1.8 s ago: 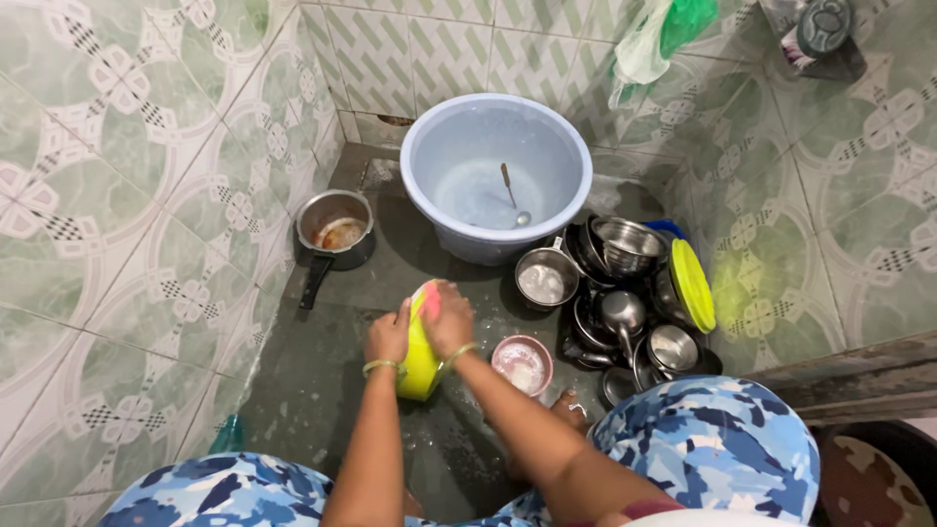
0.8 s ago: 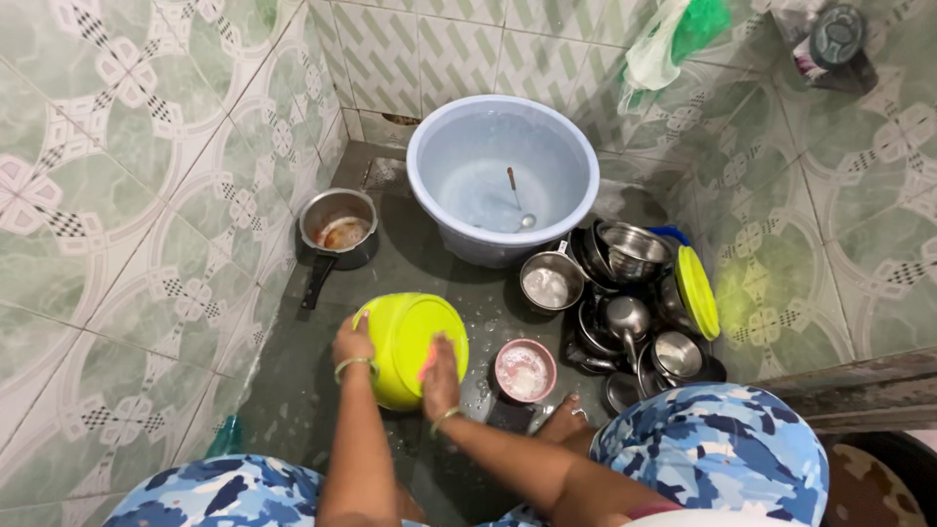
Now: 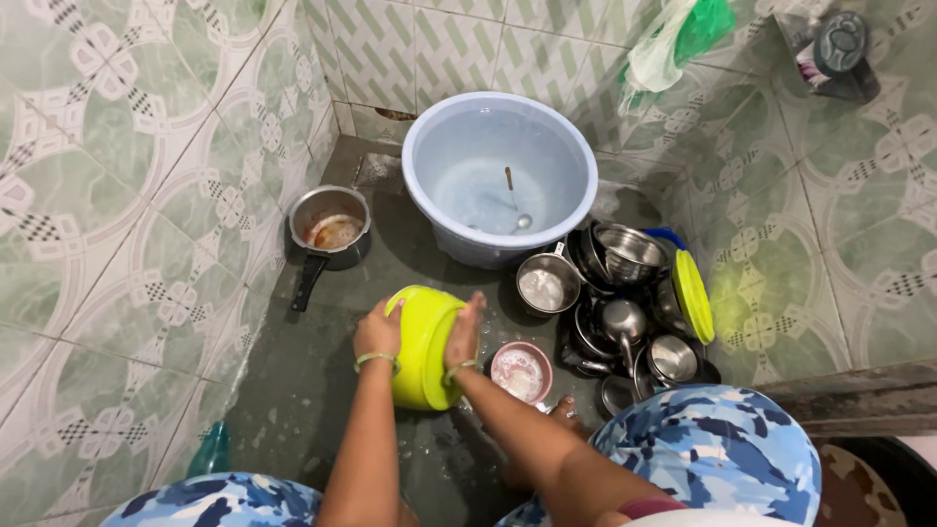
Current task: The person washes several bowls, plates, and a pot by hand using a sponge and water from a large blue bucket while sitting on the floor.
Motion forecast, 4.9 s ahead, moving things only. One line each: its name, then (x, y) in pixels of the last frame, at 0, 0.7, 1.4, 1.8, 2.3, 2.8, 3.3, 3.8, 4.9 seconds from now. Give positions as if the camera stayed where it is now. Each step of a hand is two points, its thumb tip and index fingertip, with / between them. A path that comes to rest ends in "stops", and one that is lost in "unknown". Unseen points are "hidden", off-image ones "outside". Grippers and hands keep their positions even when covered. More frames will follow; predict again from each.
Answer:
lime green bowl with steel lining: (426, 347) (424, 343) (430, 340) (446, 343) (428, 346) (430, 337) (432, 343) (430, 347) (424, 347)
pink sponge: hidden hidden hidden hidden hidden hidden (452, 337) (457, 354) (433, 371)
left hand: (401, 302)/(391, 299) (390, 300)/(381, 299) (392, 295)/(383, 298) (419, 299)/(406, 308) (433, 325)/(425, 307) (412, 320)/(414, 283) (426, 314)/(436, 282) (434, 321)/(447, 289) (430, 326)/(424, 288)
right hand: (462, 309)/(477, 292) (455, 346)/(475, 331) (417, 355)/(436, 325) (490, 310)/(489, 321) (515, 349)/(519, 353) (423, 341)/(408, 338) (434, 384)/(436, 362) (466, 400)/(442, 370) (451, 374)/(442, 352)

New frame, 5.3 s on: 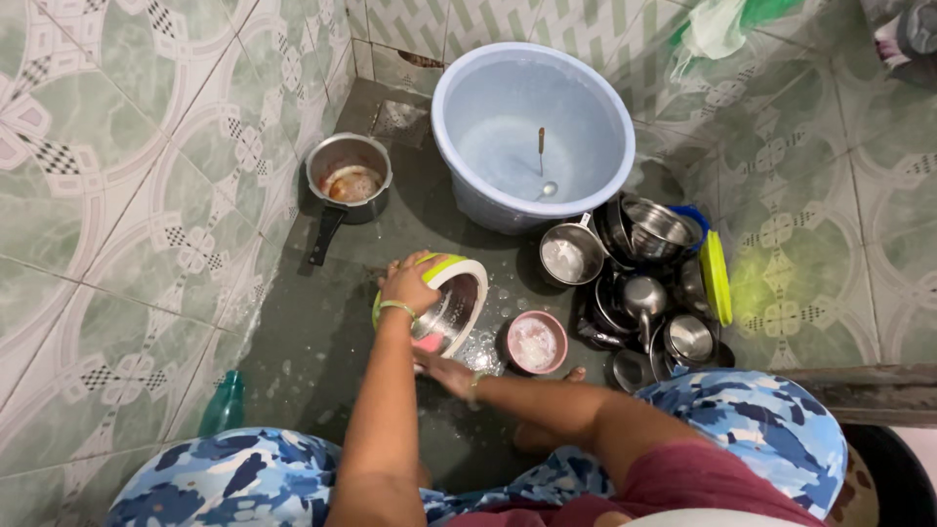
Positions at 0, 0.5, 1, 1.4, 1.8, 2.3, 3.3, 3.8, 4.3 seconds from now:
lime green bowl with steel lining: (438, 305) (439, 306) (429, 321) (425, 328) (429, 322) (431, 323) (448, 307) (454, 307) (457, 309)
pink sponge: (429, 343) (431, 337) (434, 332) (436, 329) (438, 333) (428, 325) (428, 310) (450, 294) hidden
left hand: (436, 293)/(442, 255) (442, 295)/(447, 258) (442, 300)/(434, 268) (441, 298)/(439, 272) (423, 287)/(418, 263) (430, 288)/(423, 264) (430, 279)/(421, 252) (437, 279)/(432, 253) (447, 279)/(440, 254)
right hand: (425, 370)/(411, 349) (397, 370)/(394, 348) (408, 361)/(408, 340) (424, 374)/(407, 368) (395, 343)/(393, 323) (400, 349)/(410, 316) (419, 329)/(436, 308) (431, 303)/(436, 284) (430, 280)/(444, 260)

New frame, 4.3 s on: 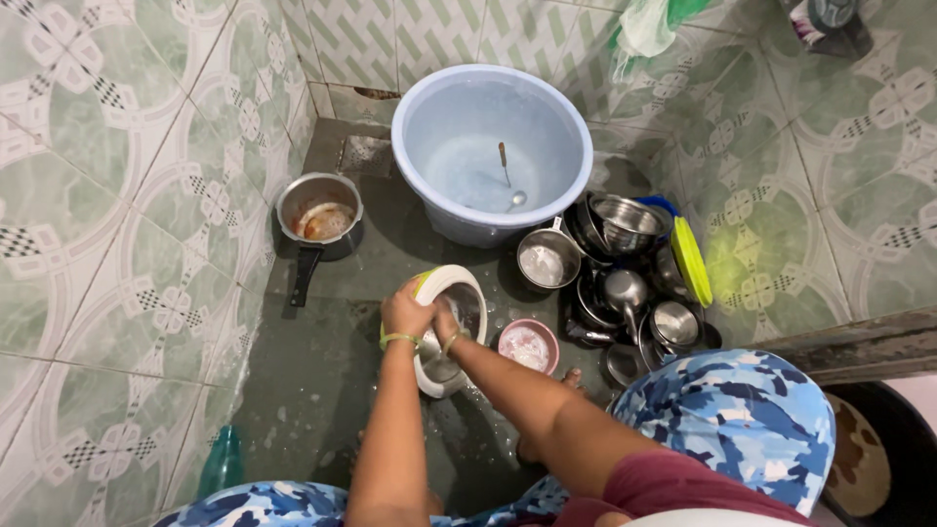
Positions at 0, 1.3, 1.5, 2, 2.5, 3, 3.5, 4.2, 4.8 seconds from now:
lime green bowl with steel lining: (447, 329) (448, 340) (437, 338) (443, 346) (433, 346) (437, 351) (440, 348) (440, 335) (442, 345)
pink sponge: hidden (424, 303) (472, 270) (437, 281) (424, 299) (409, 319) (417, 292) (471, 277) (447, 282)
left hand: (433, 302)/(423, 278) (430, 316)/(423, 296) (411, 329)/(404, 298) (417, 334)/(410, 301) (396, 350)/(384, 317) (402, 336)/(398, 301) (411, 325)/(412, 302) (416, 335)/(387, 323) (406, 339)/(392, 318)
right hand: (419, 305)/(430, 283) (427, 296)/(430, 290) (465, 260)/(456, 266) (446, 270)/(438, 274) (485, 329)/(470, 331) (407, 309)/(415, 311) (419, 297)/(416, 293) (471, 269)/(464, 269) (440, 279)/(436, 290)

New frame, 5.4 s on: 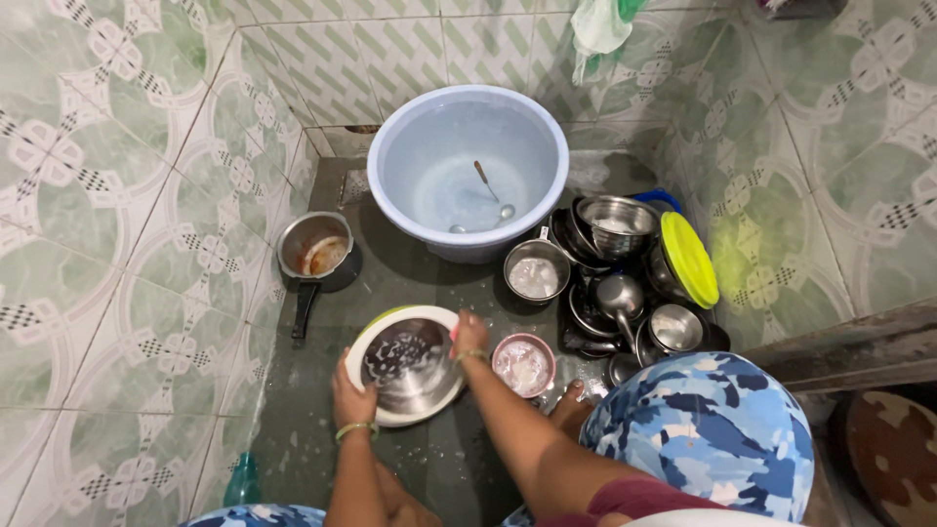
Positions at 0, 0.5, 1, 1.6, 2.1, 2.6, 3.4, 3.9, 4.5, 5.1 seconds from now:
lime green bowl with steel lining: (407, 365) (434, 371) (439, 374) (420, 355) (538, 201) (641, 139) (619, 173) (608, 168) stops
pink sponge: (454, 332) hidden hidden (487, 345) (537, 293) (648, 190) (620, 199) (506, 298) hidden hidden
teal plastic bottle: (242, 482) (242, 482) (242, 482) (242, 482) (242, 482) (242, 482) (242, 482) (242, 482) (242, 482) (275, 499)
left hand: (371, 383)/(344, 352) (398, 359)/(388, 330) (401, 357)/(395, 329) (374, 358)/(366, 336) (441, 319)/(419, 297) (467, 434)/(424, 375) (470, 439)/(425, 376) (458, 421)/(423, 372) (369, 366)/(334, 361) (280, 452)/(249, 473)
right hand: (463, 309)/(455, 328) (450, 290)/(451, 290) (429, 289)/(429, 298) (475, 296)/(480, 306) (561, 250)/(544, 243) (669, 144)/(661, 159) (630, 161)/(633, 168) (494, 292)/(501, 292) (490, 371)/(500, 342) (497, 369)/(506, 341)

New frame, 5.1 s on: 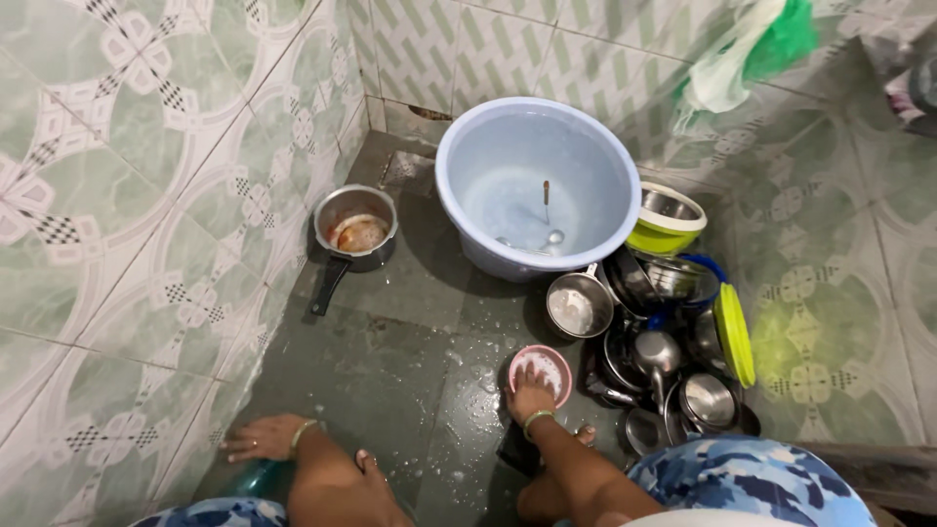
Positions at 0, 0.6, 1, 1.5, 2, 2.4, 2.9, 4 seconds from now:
small pink soap bowl: (539, 376) (539, 376) (539, 376) (516, 372) (474, 345) (511, 414) stops
teal plastic bottle: (261, 477) (269, 442) (431, 359) (420, 408) (427, 436) (426, 419) (474, 443) (524, 375)
left hand: (258, 420)/(219, 434) (345, 372)/(313, 389) (431, 375)/(435, 350) (435, 363)/(413, 342) (440, 361)/(426, 349) (392, 332)/(411, 346) (406, 307)/(422, 325) (506, 375)/(486, 348)
right hand: (505, 389)/(520, 362) (504, 385)/(518, 359) (507, 398)/(511, 360) (506, 405)/(502, 387) (478, 395)/(452, 360) (467, 413)/(469, 376) (453, 408)/(448, 397) (525, 307)/(526, 314)

